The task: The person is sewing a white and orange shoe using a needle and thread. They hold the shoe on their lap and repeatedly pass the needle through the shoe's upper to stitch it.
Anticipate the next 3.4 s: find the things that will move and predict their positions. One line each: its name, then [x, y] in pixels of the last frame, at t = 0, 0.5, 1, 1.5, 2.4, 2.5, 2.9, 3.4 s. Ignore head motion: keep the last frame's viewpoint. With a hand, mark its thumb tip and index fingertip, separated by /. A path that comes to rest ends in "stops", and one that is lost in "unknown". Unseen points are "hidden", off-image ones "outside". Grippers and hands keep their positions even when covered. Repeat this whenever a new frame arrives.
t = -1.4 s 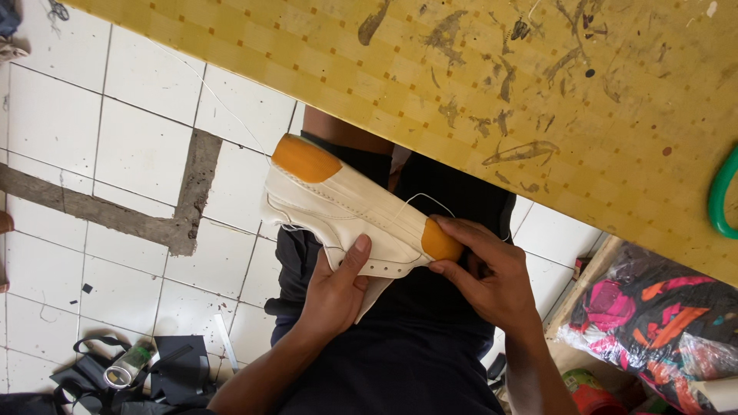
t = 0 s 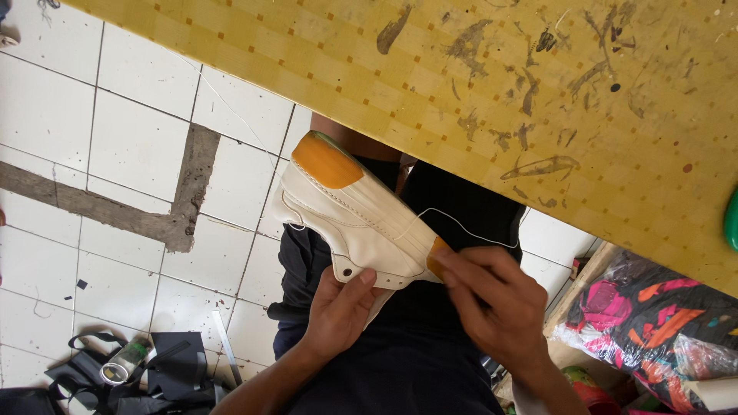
left hand: [370, 278]/[379, 240] [371, 272]/[383, 247] [372, 274]/[365, 233] [372, 278]/[377, 240] [387, 288]/[396, 259] [390, 292]/[397, 260] [400, 295]/[403, 270] [335, 259]/[374, 242]
right hand: [451, 274]/[442, 255] [419, 264]/[411, 251] [420, 260]/[413, 248] [420, 259]/[413, 247] [418, 257]/[411, 247] [418, 257]/[411, 247] [414, 250]/[433, 262] [415, 247]/[432, 259]

